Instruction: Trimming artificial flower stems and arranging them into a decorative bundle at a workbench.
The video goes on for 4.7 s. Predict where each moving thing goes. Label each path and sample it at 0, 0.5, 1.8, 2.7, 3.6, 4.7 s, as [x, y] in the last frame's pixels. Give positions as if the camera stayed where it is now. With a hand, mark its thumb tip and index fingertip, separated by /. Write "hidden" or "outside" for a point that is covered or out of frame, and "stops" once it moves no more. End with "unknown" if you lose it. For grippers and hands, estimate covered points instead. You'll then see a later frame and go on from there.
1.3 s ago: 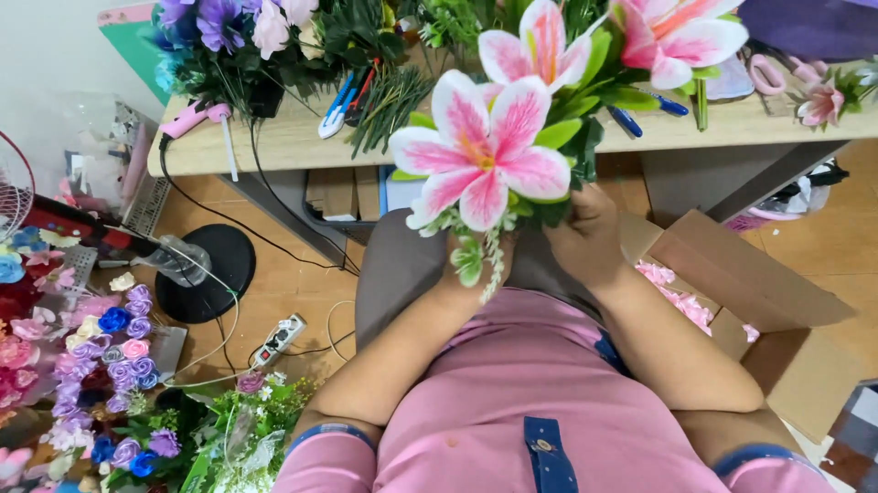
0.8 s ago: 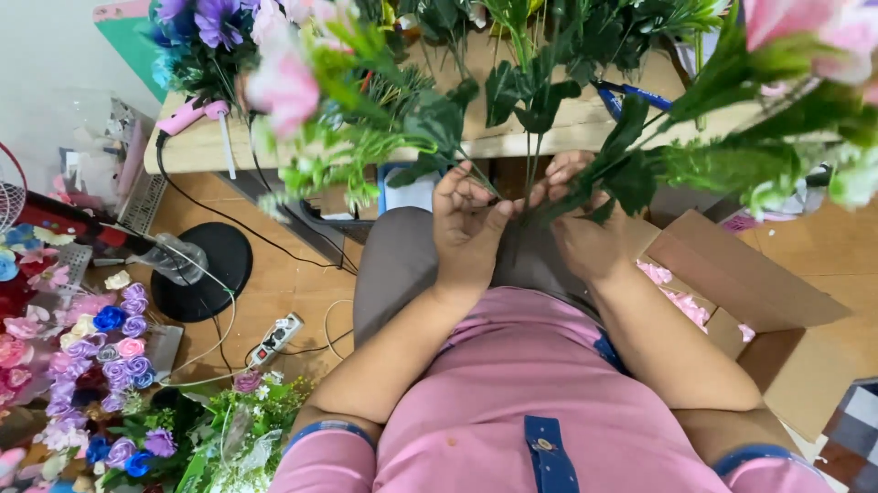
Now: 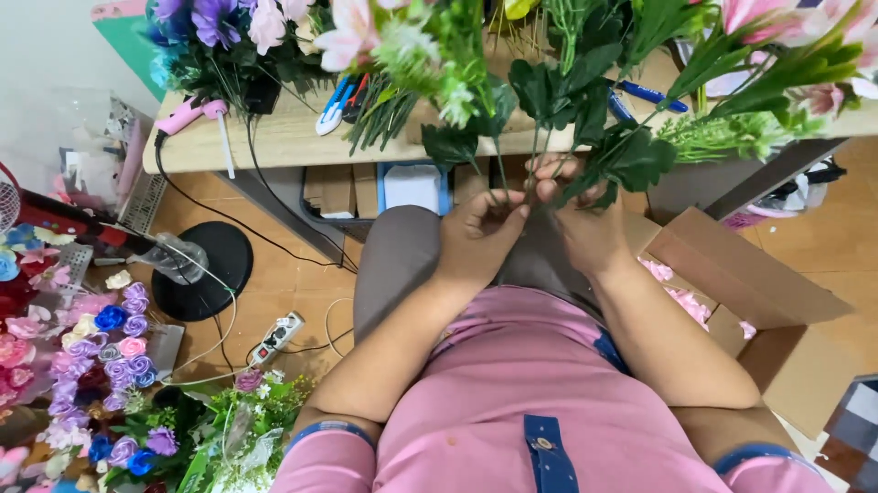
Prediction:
pink artificial lily bouquet: [556, 85] [586, 97] [528, 81] [539, 95] [509, 107] [514, 125]
left hand: [524, 210]/[520, 199] [507, 201]/[511, 194] [502, 198]/[494, 195] [509, 202]/[495, 177] [511, 205]/[492, 191] [523, 213]/[508, 201]
right hand: [527, 177]/[532, 173] [532, 183]/[535, 181] [518, 199]/[523, 197] [514, 199]/[531, 210] [524, 197]/[546, 197] [526, 192]/[554, 203]

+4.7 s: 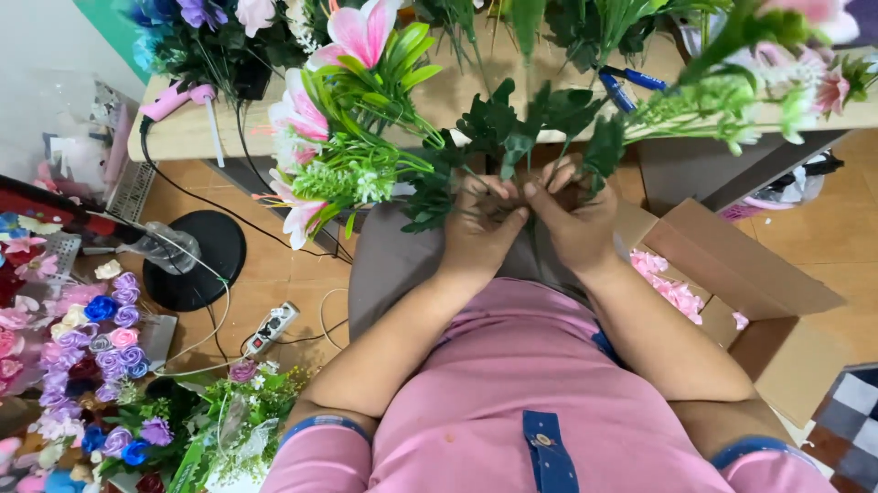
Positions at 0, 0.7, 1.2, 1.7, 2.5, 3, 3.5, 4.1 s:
pink artificial lily bouquet: [514, 112] [515, 88] [510, 85] [520, 84] [558, 75] [577, 93] [633, 121] [488, 156]
left hand: [522, 204]/[507, 192] [516, 195]/[503, 170] [505, 190]/[491, 166] [500, 188]/[486, 161] [522, 201]/[514, 176] [515, 206]/[516, 180] [509, 192]/[513, 171] [493, 178]/[499, 173]
right hand: [526, 182]/[555, 194] [519, 193]/[535, 163] [531, 182]/[541, 169] [535, 183]/[546, 167] [544, 172]/[554, 146] [533, 168]/[527, 158] [525, 174]/[528, 170] [525, 188]/[526, 186]

